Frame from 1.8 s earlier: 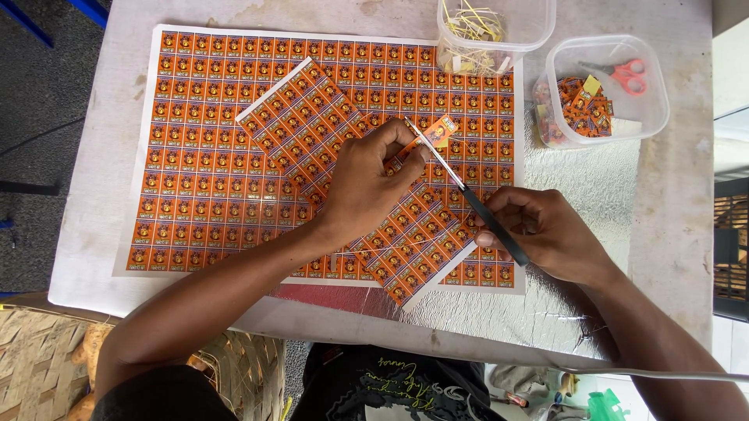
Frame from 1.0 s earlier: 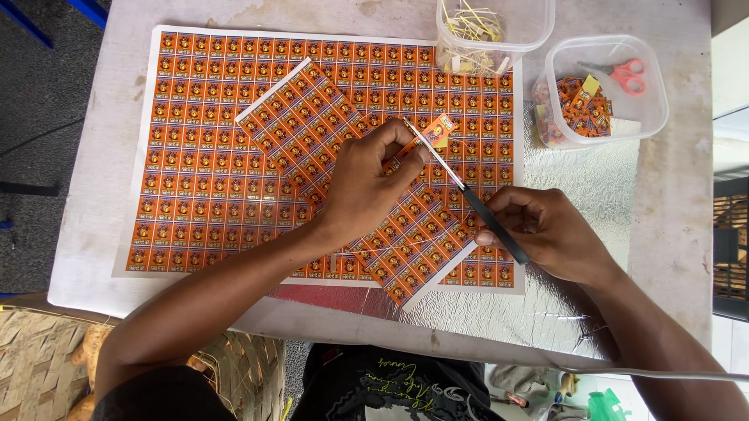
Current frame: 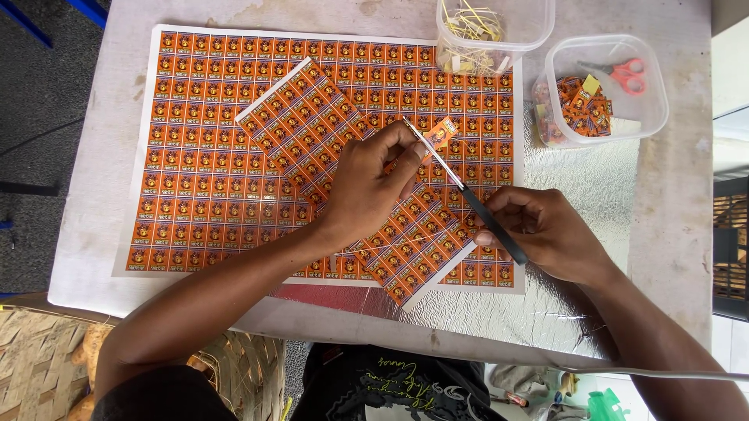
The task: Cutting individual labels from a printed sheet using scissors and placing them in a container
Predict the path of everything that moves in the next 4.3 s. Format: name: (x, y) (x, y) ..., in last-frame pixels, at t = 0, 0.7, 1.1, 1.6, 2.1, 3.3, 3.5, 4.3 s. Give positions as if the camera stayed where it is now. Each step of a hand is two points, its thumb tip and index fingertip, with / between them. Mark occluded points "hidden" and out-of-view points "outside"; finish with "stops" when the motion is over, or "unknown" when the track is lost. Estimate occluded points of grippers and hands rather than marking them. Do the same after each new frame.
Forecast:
short orange label strip: (426, 141) (401, 151) (402, 140) (411, 142) stops
left hand: (418, 147)/(424, 166) (415, 147)/(422, 166) (419, 141)/(405, 158) (415, 148)/(415, 158) stops

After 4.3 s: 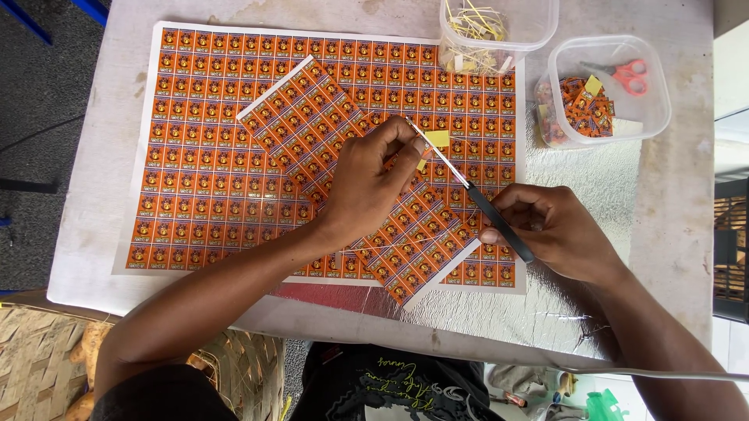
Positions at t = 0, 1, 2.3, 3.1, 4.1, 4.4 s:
black-handled scissors: (470, 188) (467, 190) (483, 183) (482, 172) (474, 184) (470, 186)
short orange label strip: (412, 141) (418, 143) (406, 112) (427, 130) stops
left hand: (417, 144)/(420, 162) (421, 148)/(425, 166) (410, 121)/(404, 139) (425, 140)/(416, 150) (411, 133)/(414, 144) (419, 136)/(419, 145)

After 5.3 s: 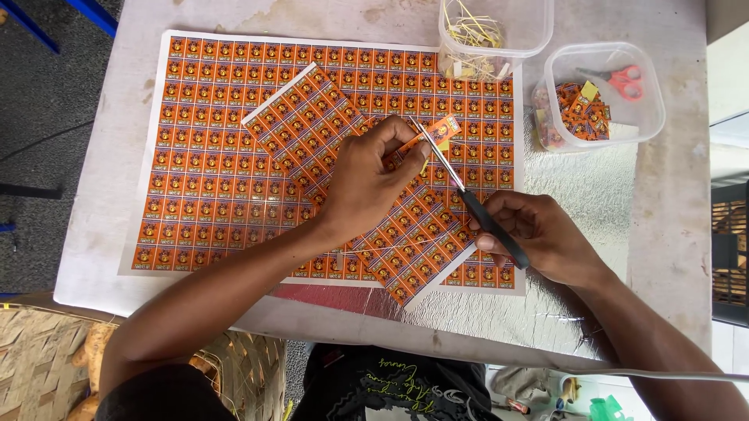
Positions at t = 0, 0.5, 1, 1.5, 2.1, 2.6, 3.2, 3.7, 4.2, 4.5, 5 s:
short orange label strip: (426, 137) (426, 137) (427, 135) (426, 135) (426, 135) (427, 134) (436, 143) (434, 142) (411, 132) (406, 136) (414, 137)
right hand: (476, 240)/(474, 231) (475, 242)/(474, 234) (475, 242)/(473, 234) (474, 240)/(472, 232) (476, 240)/(474, 232) (478, 240)/(476, 232) (474, 243)/(474, 233) (474, 241)/(474, 233) (485, 233)/(488, 224) (480, 238)/(482, 227) (478, 243)/(479, 233)

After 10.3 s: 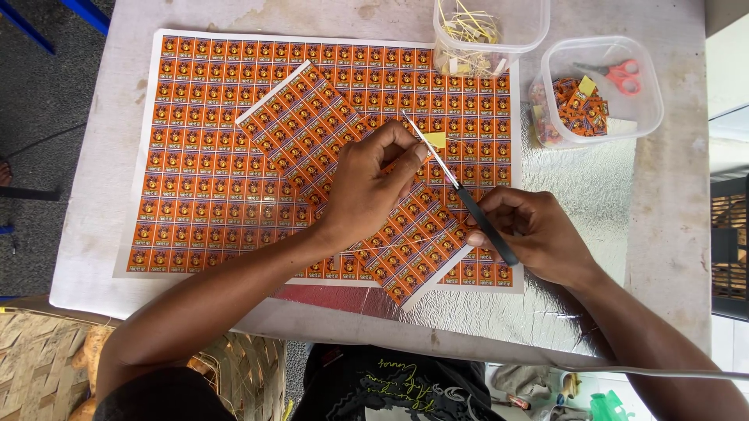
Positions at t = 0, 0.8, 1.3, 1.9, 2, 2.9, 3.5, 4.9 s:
black-handled scissors: (459, 188) (495, 158) (521, 157) (591, 121) (594, 122) (569, 76) (506, 111) (439, 198)
short orange label strip: (417, 143) (388, 105) (392, 175) hidden hidden hidden hidden hidden
long orange label strip: hidden hidden (463, 213) (456, 191) (454, 180) (409, 148) (365, 172) (365, 172)
partial orange label sheet: (355, 184) (355, 184) (355, 184) (355, 184) (355, 184) (355, 184) (341, 179) (337, 174)
left hand: (421, 151)/(424, 165) (387, 111)/(393, 123) (470, 230)/(464, 231) (425, 185)/(429, 189) (414, 165)/(412, 164) (447, 216)/(455, 201) (391, 146)/(400, 173) (394, 142)/(405, 163)
right hand: (470, 240)/(472, 228) (496, 218)/(501, 197) (484, 221)/(503, 194) (519, 186)/(541, 168) (527, 187)/(549, 171) (488, 154)/(506, 131) (502, 184)/(497, 169) (450, 251)/(451, 249)

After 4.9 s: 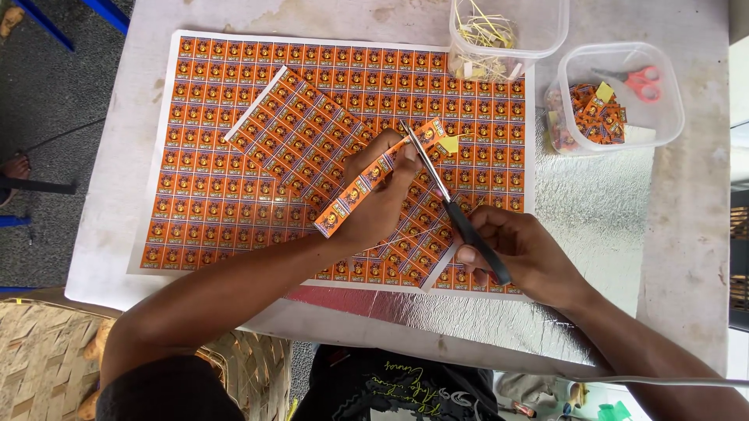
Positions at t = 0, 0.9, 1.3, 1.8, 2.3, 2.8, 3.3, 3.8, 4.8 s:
long orange label strip: (374, 174) (376, 173) (376, 173) (377, 172) (377, 171) (375, 172) (378, 171) (382, 178) (391, 180)
left hand: (405, 145)/(415, 166) (406, 146)/(415, 165) (406, 145)/(417, 164) (407, 144)/(416, 163) (406, 143)/(418, 166) (408, 145)/(419, 168) (404, 146)/(419, 170) (413, 151)/(426, 177) (419, 153)/(434, 181)

